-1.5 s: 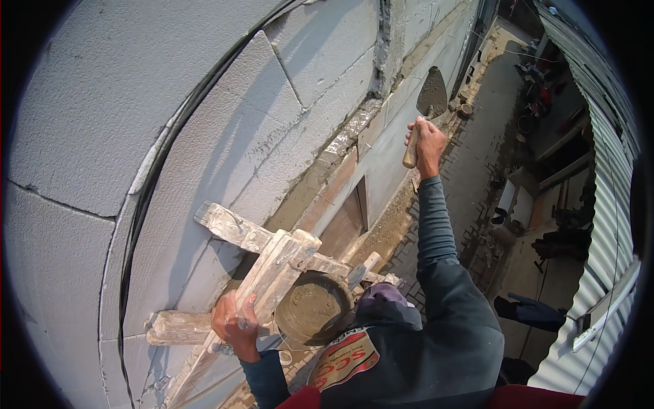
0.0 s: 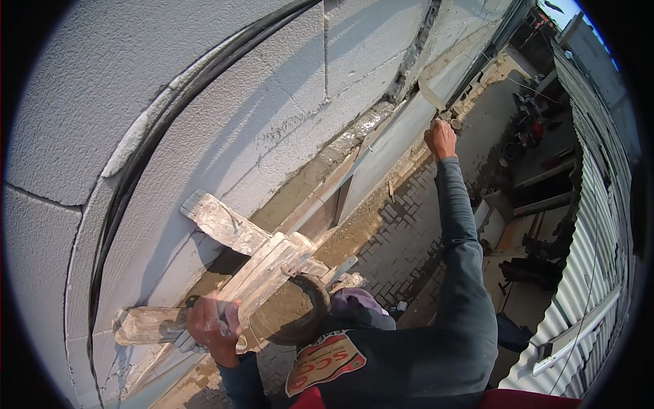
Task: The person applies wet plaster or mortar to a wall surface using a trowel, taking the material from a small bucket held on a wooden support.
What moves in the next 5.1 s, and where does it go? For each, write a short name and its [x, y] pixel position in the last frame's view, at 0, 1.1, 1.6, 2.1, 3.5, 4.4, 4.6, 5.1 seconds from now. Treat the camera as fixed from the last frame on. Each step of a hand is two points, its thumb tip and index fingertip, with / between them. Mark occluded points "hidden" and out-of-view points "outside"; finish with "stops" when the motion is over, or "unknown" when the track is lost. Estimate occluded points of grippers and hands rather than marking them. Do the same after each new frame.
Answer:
metal trowel with wooden handle: [437, 106] [416, 101] [417, 100] [418, 100] [420, 84] [309, 303] [310, 304] [311, 308]
left hand: [234, 297]/[215, 293] [240, 298]/[215, 294] [240, 297]/[214, 293] [241, 298]/[215, 292] [243, 294]/[218, 292] [250, 280]/[225, 282] [250, 281]/[225, 284] [253, 285]/[226, 285]
right hand: [431, 127]/[434, 127] [428, 103]/[417, 99] [428, 102]/[421, 99] [428, 103]/[423, 101] [452, 78]/[440, 77] [316, 296]/[324, 292] [324, 305]/[329, 301] [328, 308]/[339, 309]

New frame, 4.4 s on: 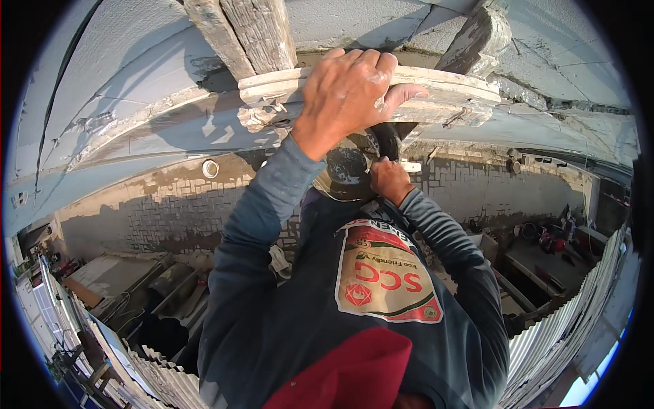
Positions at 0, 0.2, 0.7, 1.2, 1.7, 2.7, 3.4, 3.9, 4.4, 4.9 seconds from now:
metal trowel with wooden handle: [358, 169] [361, 171] [376, 172] [483, 200] [556, 182] [524, 80] [529, 74] [563, 118] [562, 179] [548, 146]
left hand: [416, 91]/[386, 69] [412, 92]/[380, 71] [411, 97]/[381, 73] [392, 87]/[370, 62] [381, 85]/[360, 63] [382, 83]/[361, 64] [381, 79]/[362, 64] [381, 80]/[361, 62] [383, 84]/[359, 63] [383, 88]/[361, 68]
right hand: [370, 169]/[379, 171] [374, 181]/[380, 182] [396, 184]/[398, 194] [495, 221]/[487, 237] [558, 195]/[549, 194] [542, 89]/[534, 87] [545, 83]/[539, 82] [560, 105]/[558, 103] [560, 139]/[557, 149] [545, 148]/[542, 148]

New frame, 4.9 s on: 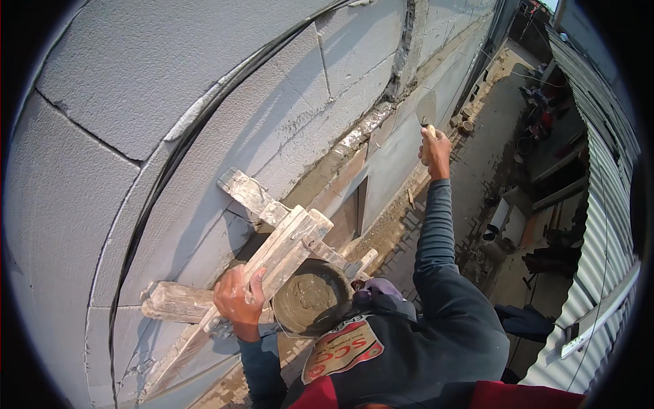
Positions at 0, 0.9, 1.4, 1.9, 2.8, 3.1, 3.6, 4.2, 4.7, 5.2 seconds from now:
metal trowel with wooden handle: [425, 119] [403, 108] [401, 102] [411, 106] [403, 102] [402, 103] [402, 109] [405, 103] stops
right hand: [424, 125]/[426, 125] [409, 113]/[406, 120] [404, 105]/[403, 107] [417, 116]/[412, 116] [405, 105]/[403, 107] [406, 103]/[403, 105] [406, 113]/[402, 114] [408, 103]/[405, 108] [418, 101]/[415, 105] [412, 93]/[410, 97]

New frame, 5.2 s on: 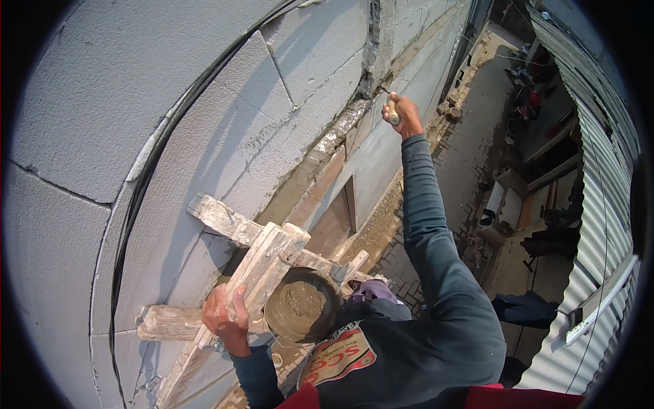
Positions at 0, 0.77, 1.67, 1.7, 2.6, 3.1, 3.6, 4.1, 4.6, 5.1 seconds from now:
metal trowel with wooden handle: [388, 95] [373, 101] [370, 100] [372, 99] [398, 111] [382, 125] [353, 131] [382, 119] [360, 134] [382, 147]
right hand: [390, 86]/[388, 90] [378, 100]/[375, 105] [378, 97]/[377, 104] [378, 96]/[377, 104] [418, 113]/[407, 120] [402, 131]/[390, 137] [363, 128]/[359, 137] [402, 126]/[390, 130] [372, 140]/[366, 146] [381, 164]/[385, 158]

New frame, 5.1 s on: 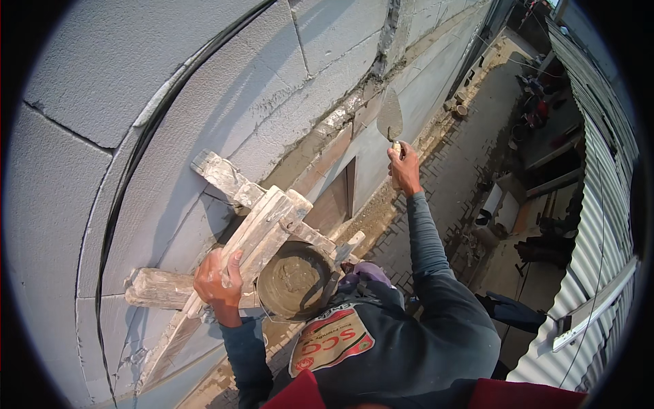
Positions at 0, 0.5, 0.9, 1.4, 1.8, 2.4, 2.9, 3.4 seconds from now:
metal trowel with wooden handle: [391, 131] [382, 125] [430, 126] [391, 111] [384, 117] [393, 113] [383, 122] [355, 155]
right hand: [388, 148]/[392, 143] [386, 136]/[383, 134] [409, 140]/[414, 140] [401, 119]/[397, 123] [399, 122]/[394, 131] [406, 117]/[402, 125] [399, 125]/[396, 135] [370, 163]/[370, 173]

